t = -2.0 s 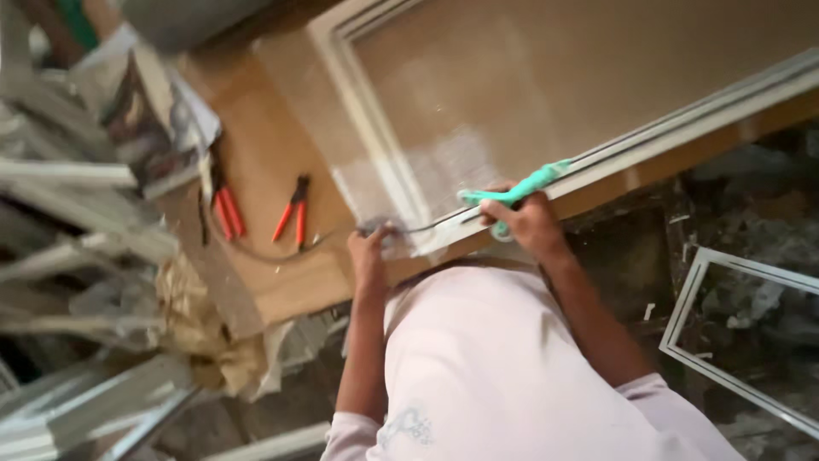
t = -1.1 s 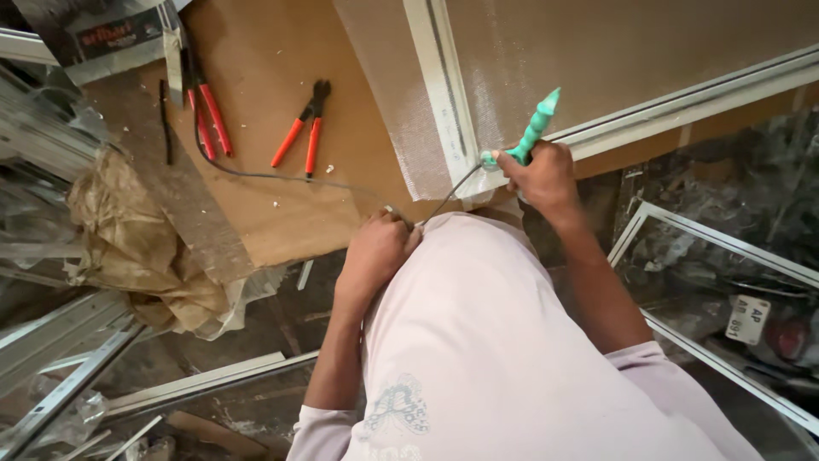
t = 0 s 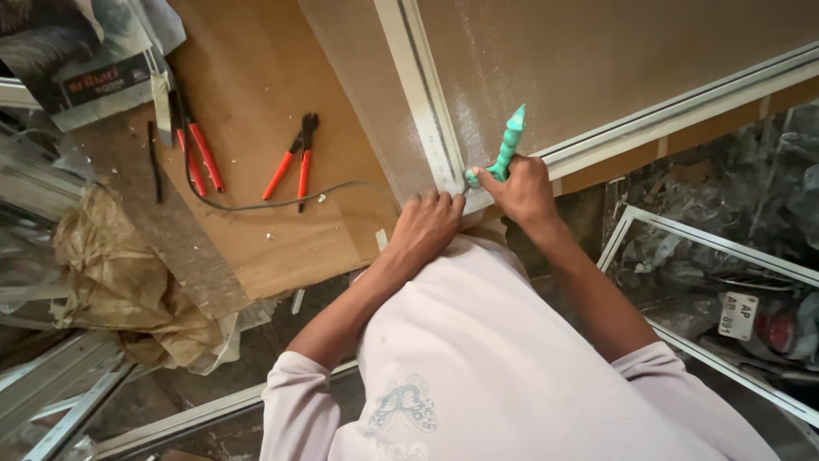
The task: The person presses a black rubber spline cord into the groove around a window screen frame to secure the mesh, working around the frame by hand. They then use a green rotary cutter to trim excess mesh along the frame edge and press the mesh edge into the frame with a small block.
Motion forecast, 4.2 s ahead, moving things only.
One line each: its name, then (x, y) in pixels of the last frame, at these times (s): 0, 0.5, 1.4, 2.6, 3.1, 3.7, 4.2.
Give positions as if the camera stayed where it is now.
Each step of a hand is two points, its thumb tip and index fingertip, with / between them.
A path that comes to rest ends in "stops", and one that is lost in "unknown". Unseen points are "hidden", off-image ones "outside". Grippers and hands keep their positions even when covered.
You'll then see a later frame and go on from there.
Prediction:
green two-wheel roller tool: (507, 151) (503, 147) (493, 209) (501, 208) (492, 186) (507, 207) (490, 188)
black rubber spline cord: (320, 193) (312, 196) (318, 194) (348, 155) (345, 161) (347, 161) (351, 157)
left hand: (448, 216)/(447, 210) (444, 215)/(448, 204) (425, 248)/(404, 244) (467, 114)/(460, 114) (462, 116)/(454, 113) stops
right hand: (474, 172)/(494, 174) (473, 165)/(497, 172) (481, 199)/(491, 187) (476, 204)/(487, 202) (467, 190)/(479, 199) (474, 203)/(488, 206) (467, 192)/(480, 197)

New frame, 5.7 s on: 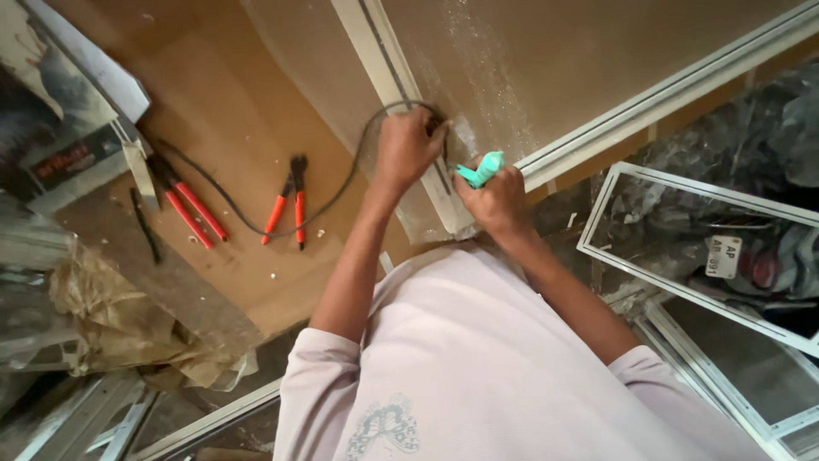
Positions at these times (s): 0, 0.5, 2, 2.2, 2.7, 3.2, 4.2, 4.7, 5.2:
green two-wheel roller tool: (482, 170) (501, 190) (501, 246) (512, 240) (506, 222) (519, 223) (498, 210) (527, 182) (528, 184)
black rubber spline cord: (346, 186) (339, 194) (319, 250) (310, 258) (252, 227) (311, 230) (322, 269) (333, 283) (323, 288)
left hand: (448, 124)/(439, 121) (447, 117)/(441, 108) (262, 261)/(286, 266) (248, 277)/(279, 281) (147, 303)/(132, 322) (221, 200)/(169, 199) (385, 165)/(385, 163) (379, 199)/(380, 208) (374, 200)/(359, 195)
right hand: (456, 178)/(472, 183) (474, 204)/(487, 200) (489, 228)/(479, 218) (489, 222)/(478, 214) (488, 215)/(478, 209) (481, 235)/(478, 221) (473, 211)/(474, 197) (509, 198)/(505, 189) (516, 191)/(511, 183)

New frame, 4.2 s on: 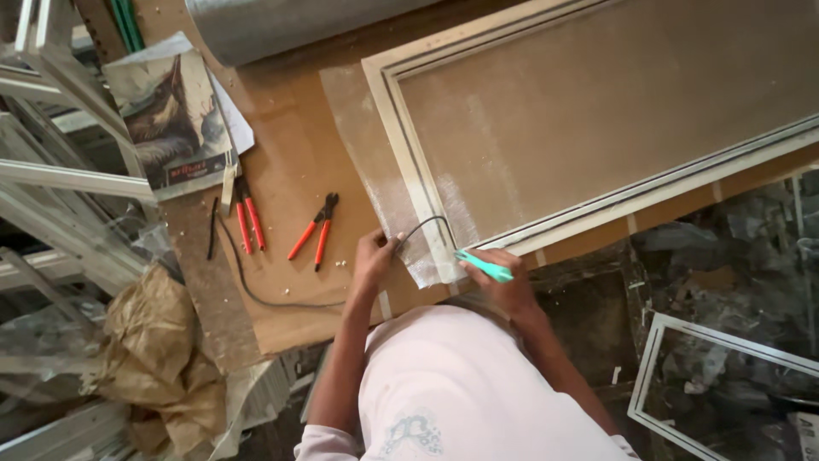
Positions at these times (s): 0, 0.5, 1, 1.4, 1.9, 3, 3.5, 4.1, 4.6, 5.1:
green two-wheel roller tool: (486, 266) (514, 248) (513, 246) (519, 240) (499, 232) (480, 240) (462, 200) (416, 94) (470, 143) (447, 277)
black rubber spline cord: (330, 305) (336, 321) (325, 313) (323, 301) (325, 333) (324, 309) stops
left hand: (401, 234)/(403, 235) (393, 262)/(394, 274) (387, 256)/(376, 251) (408, 324)/(406, 325) (395, 313)/(384, 313) (449, 269)/(428, 209) (450, 279)/(413, 213) (451, 278)/(416, 211) (437, 260)/(413, 225) (412, 253)/(423, 257)
right hand: (464, 264)/(467, 253) (498, 259)/(497, 256) (502, 250)/(500, 246) (505, 249)/(507, 228) (500, 256)/(502, 226) (480, 251)/(491, 251) (463, 211)/(473, 215) (418, 107)/(434, 115) (467, 163)/(495, 111) (464, 268)/(447, 248)

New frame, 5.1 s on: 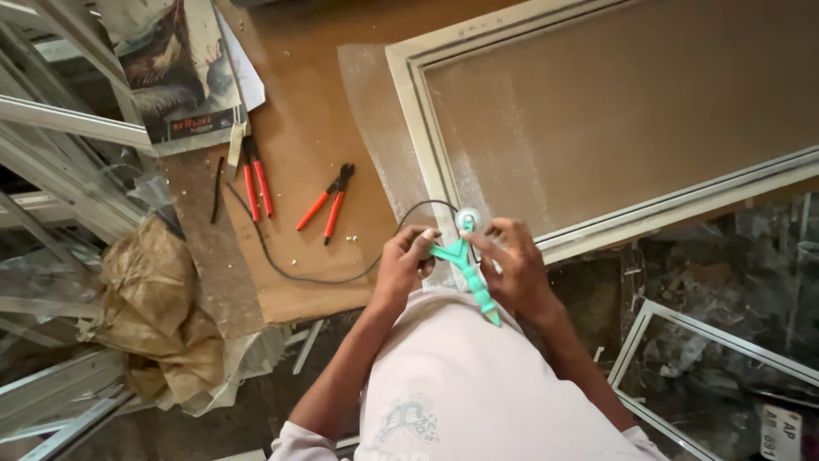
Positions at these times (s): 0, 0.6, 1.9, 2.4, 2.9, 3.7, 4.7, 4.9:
green two-wheel roller tool: (463, 262) (504, 281) (513, 262) (495, 255) (486, 226) (459, 65) (466, 80) (500, 221)
black rubber spline cord: (339, 282) (359, 279) (394, 28) (408, 77) (411, 69) (397, 18) (380, 17) (372, 33)
left hand: (429, 233)/(438, 237) (422, 214)/(438, 221) (420, 36)/(417, 34) (413, 56)/(409, 59) (417, 63)/(410, 66) (416, 41)/(418, 31) (415, 22)/(417, 15) (418, 36)/(414, 22)
right hand: (482, 256)/(468, 234) (470, 281)/(466, 260) (484, 258)/(481, 252) (475, 253)/(482, 248) (466, 228)/(473, 229) (433, 88)/(450, 105) (437, 109)/(459, 122) (478, 233)/(495, 242)

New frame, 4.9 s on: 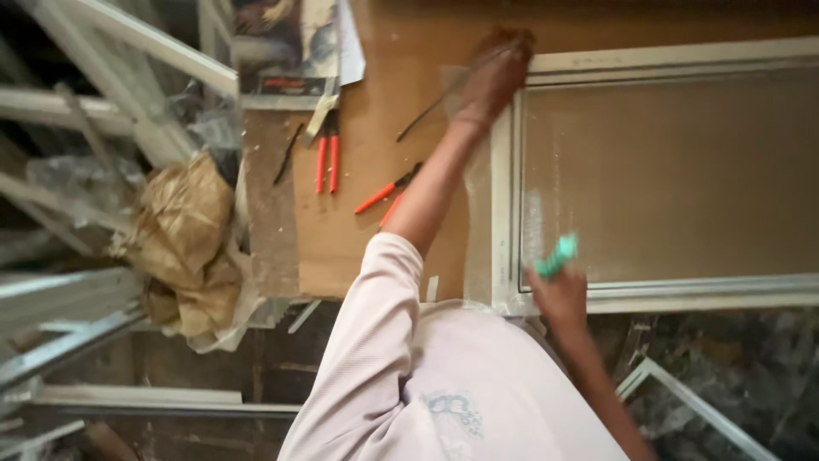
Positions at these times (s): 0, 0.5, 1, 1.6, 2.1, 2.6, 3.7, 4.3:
green two-wheel roller tool: (555, 259) (519, 306) (401, 241) stops
black rubber spline cord: (502, 47) (495, 40) (495, 40) (493, 14) (569, 38) (575, 51) (595, 43) (595, 44)
small blade with cream handle: (319, 118) (320, 118) (431, 121) (568, 125) (549, 101) (547, 104) (544, 103) (537, 110)
left hand: (531, 55)/(532, 38) (341, 127)/(318, 117) (383, 147)/(383, 144) (525, 75)/(516, 71) (541, 77)/(551, 68) (550, 81)/(553, 73) (567, 89)/(578, 79) (564, 90)/(575, 81)
right hand: (527, 263)/(541, 276) (490, 317)/(491, 312) (445, 253)/(452, 222) (558, 126)/(561, 131) (548, 108)/(553, 105) (543, 102)/(549, 99) (539, 98)/(546, 103) (531, 101)/(534, 108)

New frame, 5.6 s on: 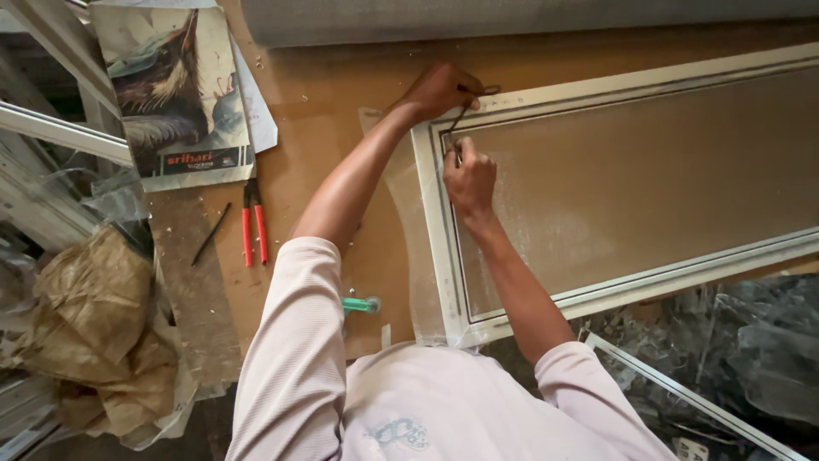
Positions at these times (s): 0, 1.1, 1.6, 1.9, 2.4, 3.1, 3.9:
black rubber spline cord: (471, 97) (451, 99) (455, 100) (452, 94) (457, 95) (472, 95) (454, 74)
small blade with cream handle: (454, 150) (448, 161) (444, 160) (375, 215) (459, 164) (440, 148) (433, 157)
left hand: (480, 106)/(485, 89) (460, 105)/(456, 92) (464, 103)/(461, 94) (461, 99)/(460, 85) (458, 110)/(458, 97) (454, 109)/(455, 103) (438, 92)/(431, 86)
right hand: (451, 144)/(455, 146) (455, 140)/(450, 141) (450, 140)/(445, 144) (382, 184)/(378, 190) (459, 159)/(456, 158) (444, 145)/(439, 143) (438, 144)/(436, 147)

